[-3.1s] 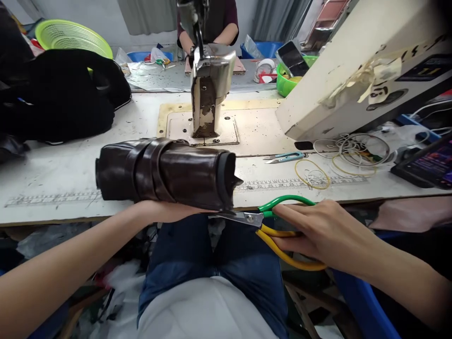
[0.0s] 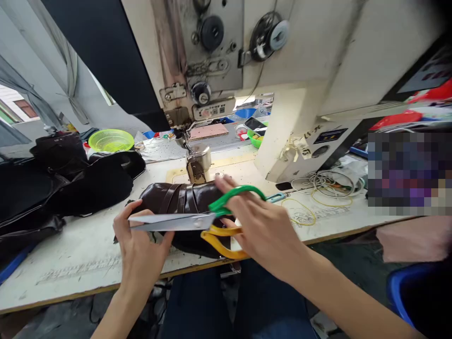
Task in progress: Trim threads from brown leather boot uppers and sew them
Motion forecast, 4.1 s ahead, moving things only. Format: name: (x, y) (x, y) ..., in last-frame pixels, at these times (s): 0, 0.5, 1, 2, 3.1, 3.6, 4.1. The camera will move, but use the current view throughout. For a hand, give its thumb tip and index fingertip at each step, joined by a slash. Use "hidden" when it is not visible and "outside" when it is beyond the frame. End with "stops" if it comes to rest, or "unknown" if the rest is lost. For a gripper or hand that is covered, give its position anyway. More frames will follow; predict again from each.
brown leather boot upper: (182, 209) (151, 289) (159, 284) (192, 274) (172, 279) (175, 287) (171, 291)
scissors with green and yellow handles: (212, 221) (209, 225) (208, 237) (266, 265) (262, 261) (257, 249) (251, 239)
left hand: (168, 220)/(156, 215) (159, 235)/(150, 247) (191, 243)/(194, 252) (213, 242)/(213, 253) (212, 243)/(214, 248) (211, 232)/(209, 236) (208, 228)/(206, 232)
right hand: (236, 213)/(222, 210) (210, 237)/(211, 233) (220, 251)/(214, 239) (275, 266)/(280, 263) (272, 267)/(271, 263) unknown

